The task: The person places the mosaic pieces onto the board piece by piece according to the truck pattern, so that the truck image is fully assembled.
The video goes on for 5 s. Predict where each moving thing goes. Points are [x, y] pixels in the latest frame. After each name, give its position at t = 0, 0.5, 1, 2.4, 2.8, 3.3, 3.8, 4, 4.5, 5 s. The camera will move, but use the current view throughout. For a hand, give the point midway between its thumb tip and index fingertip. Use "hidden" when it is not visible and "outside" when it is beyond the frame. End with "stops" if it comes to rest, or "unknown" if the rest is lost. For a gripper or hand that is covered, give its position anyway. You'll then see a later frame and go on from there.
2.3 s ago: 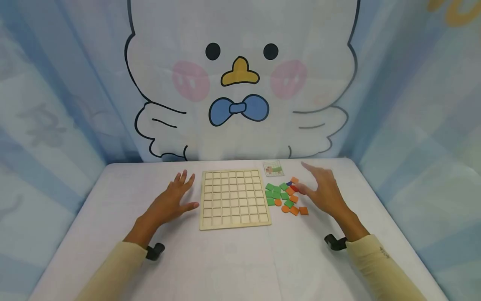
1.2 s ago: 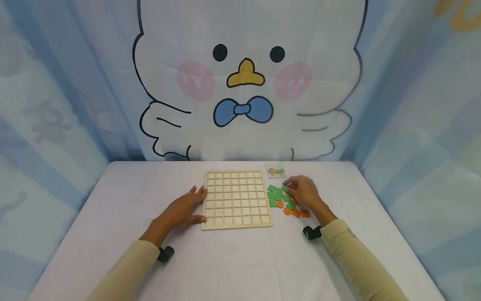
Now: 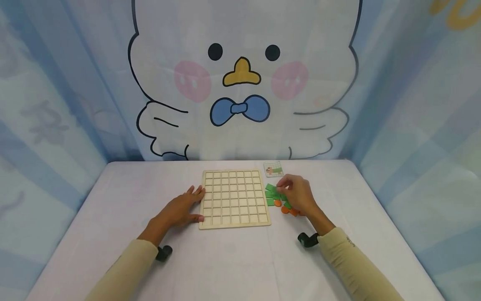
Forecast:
green square tile: [280, 190] [262, 198] [260, 200] stops
green square tile: [270, 187] hidden hidden [269, 187] [266, 186] [259, 191] stops
right hand: [278, 188] [265, 195] [262, 198] [271, 185] [269, 184] [262, 189] [260, 192] [260, 193] [271, 188] [277, 189]

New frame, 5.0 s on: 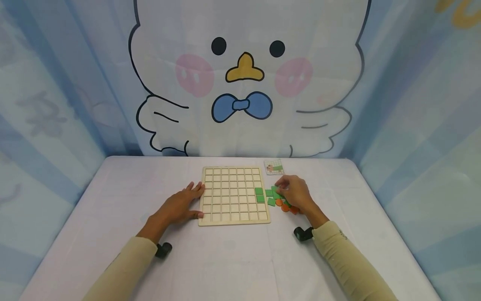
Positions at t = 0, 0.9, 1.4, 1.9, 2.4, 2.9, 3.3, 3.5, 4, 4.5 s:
green square tile: [275, 190] [262, 192] [251, 197] stops
green square tile: [269, 193] [269, 193] [269, 193] [269, 193] [269, 193] [269, 192] [265, 188] [260, 190] [250, 191] [251, 191]
right hand: [277, 188] [265, 189] [255, 195] [255, 196] [271, 190] [272, 190] [268, 187] [263, 188] [253, 188] [254, 189]

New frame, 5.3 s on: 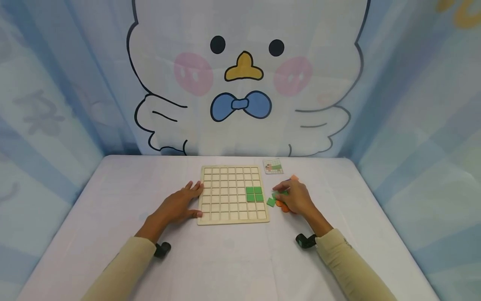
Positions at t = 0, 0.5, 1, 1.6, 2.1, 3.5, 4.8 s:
green square tile: [276, 195] [276, 195] [263, 192] [248, 196] [242, 196] stops
green square tile: [271, 202] [271, 202] [271, 202] hidden hidden [271, 202] [248, 195]
right hand: [275, 192] [278, 194] [267, 189] [251, 193] [244, 194] [272, 200] [252, 192]

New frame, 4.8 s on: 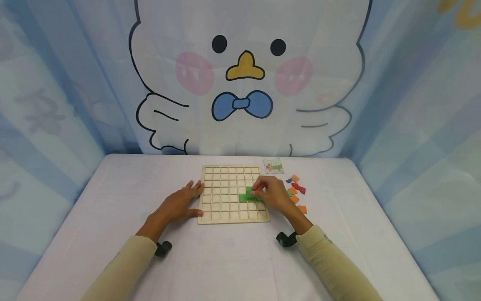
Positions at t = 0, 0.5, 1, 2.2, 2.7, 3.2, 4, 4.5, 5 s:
green square tile: [249, 195] [235, 195] stops
green square tile: [287, 194] [287, 194] [287, 194] hidden [286, 195] [279, 196] [253, 188] [243, 190] [243, 191]
right hand: [253, 191] [239, 193] [237, 196] [284, 189] [288, 191] [282, 193] [257, 186] [246, 188] [246, 189]

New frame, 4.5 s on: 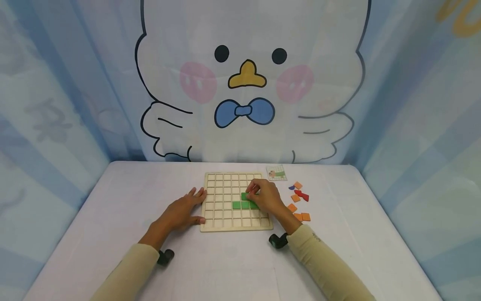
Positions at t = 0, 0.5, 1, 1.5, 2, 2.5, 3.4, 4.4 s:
green square tile: [289, 210] [289, 210] [289, 210] [289, 210] [286, 213] [283, 210] [250, 197] [236, 198]
right hand: [248, 194] [248, 195] [268, 195] [285, 205] [287, 209] [285, 206] [254, 194] [239, 195]

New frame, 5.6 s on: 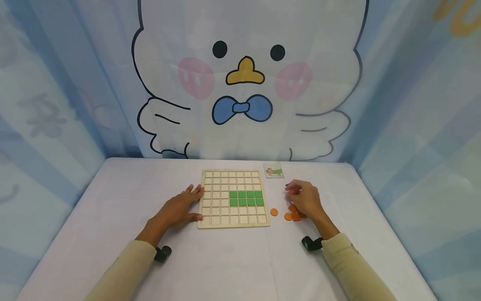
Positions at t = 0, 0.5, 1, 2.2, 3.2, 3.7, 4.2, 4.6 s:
orange square tile: hidden [292, 195] [284, 197] [270, 199] [244, 199] [228, 202] [225, 196] [225, 198]
right hand: [287, 192] [293, 193] [285, 195] [272, 197] [245, 197] [231, 199] [227, 194] [228, 195]

